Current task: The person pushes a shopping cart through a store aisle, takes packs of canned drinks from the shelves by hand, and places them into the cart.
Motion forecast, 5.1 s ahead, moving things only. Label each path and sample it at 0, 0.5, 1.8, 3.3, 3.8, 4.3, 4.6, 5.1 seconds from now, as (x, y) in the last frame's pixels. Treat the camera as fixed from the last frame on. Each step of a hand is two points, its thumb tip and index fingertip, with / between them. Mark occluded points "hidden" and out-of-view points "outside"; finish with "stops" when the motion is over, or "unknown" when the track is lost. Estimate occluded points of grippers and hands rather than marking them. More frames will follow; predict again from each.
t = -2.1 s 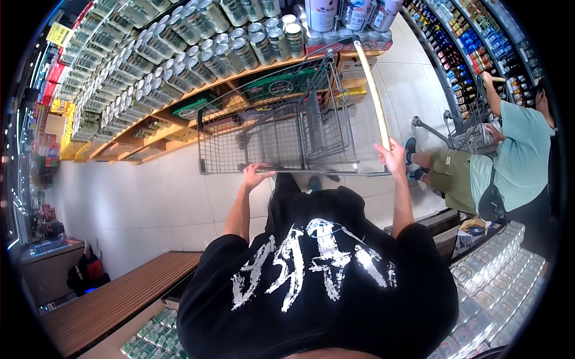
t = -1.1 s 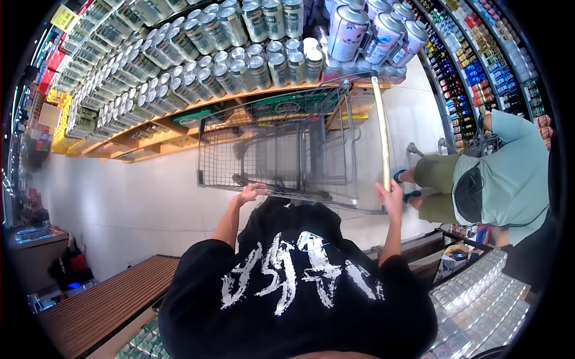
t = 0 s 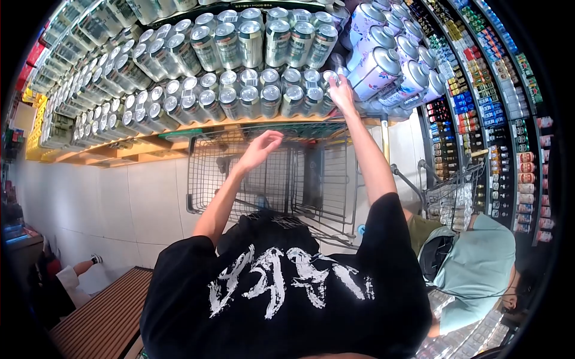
six-pack of silver-green cans: (313, 93) (313, 92) (295, 167) (270, 210) (277, 205) (278, 199) stops
left hand: (279, 142)/(282, 137) (280, 128)/(281, 122) (273, 152)/(265, 146) (257, 199)/(250, 192) (259, 197)/(258, 192) (240, 195)/(241, 188) (223, 217)/(220, 213) (230, 216)/(214, 204)
right hand: (332, 77)/(341, 76) (331, 72)/(337, 77) (329, 155)/(328, 159) (283, 205)/(285, 209) (292, 197)/(292, 200) (306, 198)/(305, 199) (304, 220)/(304, 218) (307, 222)/(306, 220)

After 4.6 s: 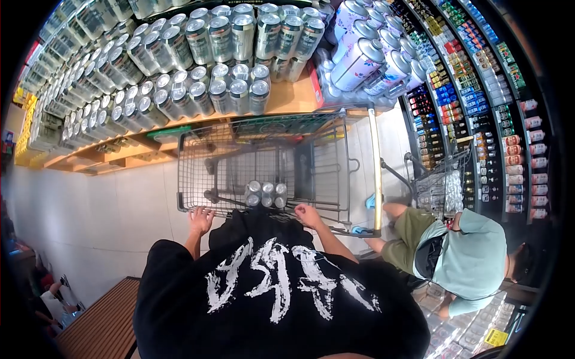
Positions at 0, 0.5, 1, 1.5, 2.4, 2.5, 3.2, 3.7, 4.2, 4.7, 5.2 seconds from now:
metal shopping cart: (271, 166) (270, 170) (268, 169) (266, 172) (266, 180) (266, 179) (266, 186) (260, 211) (251, 224) (248, 215) (247, 203)
left hand: (214, 214)/(211, 210) (221, 211)/(204, 201) (219, 210)/(200, 196) (216, 207)/(211, 206) (221, 225)/(217, 223) (221, 224)/(218, 222) (226, 233)/(222, 229) (219, 266)/(219, 253) (209, 275)/(204, 263) (203, 274)/(199, 255) (206, 279)/(203, 259)
right hand: (296, 211)/(296, 210) (300, 213)/(299, 212) (302, 220)/(306, 220) (303, 221)/(305, 224) (307, 225)/(312, 225) (308, 224)/(313, 223) (308, 222)/(313, 220) (301, 246)/(307, 243) (291, 257)/(297, 256) (291, 250)/(296, 247) (297, 237)/(301, 237)

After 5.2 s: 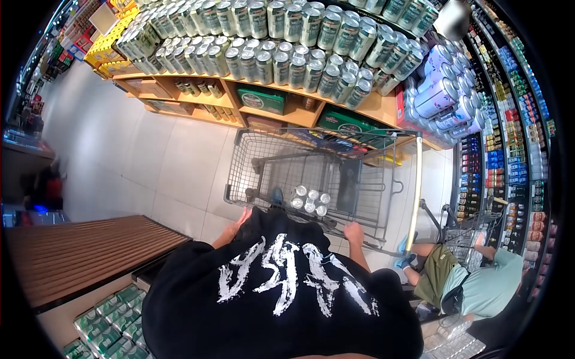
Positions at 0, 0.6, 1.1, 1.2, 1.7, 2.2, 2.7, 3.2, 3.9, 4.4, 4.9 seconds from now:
metal shopping cart: (316, 178) (316, 167) (316, 162) (317, 160) (319, 155) (321, 154) (321, 155) (320, 155) (316, 151) (320, 145) (320, 145)
left hand: (243, 235)/(249, 215) (235, 198)/(239, 187) (249, 195)/(250, 184) (250, 193)/(250, 183) (254, 179)/(253, 175) (255, 178)/(255, 171) (256, 178)/(256, 170) (256, 178)/(256, 169) (244, 170)/(251, 164) (264, 137)/(265, 136) (325, 77)/(319, 67)
right hand: (346, 226)/(348, 228) (347, 216)/(350, 218) (344, 207)/(348, 211) (344, 206)/(348, 210) (343, 204)/(347, 207) (343, 203)/(347, 207) (344, 203)/(347, 207) (338, 180)/(339, 181) (366, 69)/(375, 75) (367, 67)/(372, 75) (365, 72)/(373, 80)

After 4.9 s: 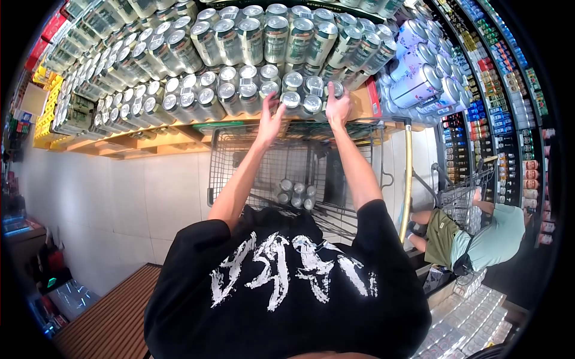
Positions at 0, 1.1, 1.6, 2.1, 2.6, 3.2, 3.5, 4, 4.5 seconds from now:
metal shopping cart: (296, 169) (296, 169) (296, 169) (296, 169) (296, 169) (298, 173) (302, 185) (295, 201) (291, 214)
six-pack of silver-green cans: (311, 96) (263, 187) (248, 196) (245, 195) (252, 193) (248, 205) stops
left hand: (284, 105)/(274, 92) (247, 186)/(241, 180) (230, 193)/(222, 190) (229, 197)/(224, 193) (241, 194)/(237, 190) (253, 213)/(249, 208) (257, 215)/(250, 212) (262, 238)/(251, 227) (259, 249)/(247, 237)
right hand: (331, 84)/(341, 87) (279, 181)/(290, 176) (261, 195)/(272, 190) (256, 200)/(268, 190) (264, 199)/(268, 190) (388, 199)/(391, 192) (400, 214)/(410, 207) (394, 216)/(396, 214) (387, 222)/(387, 228)

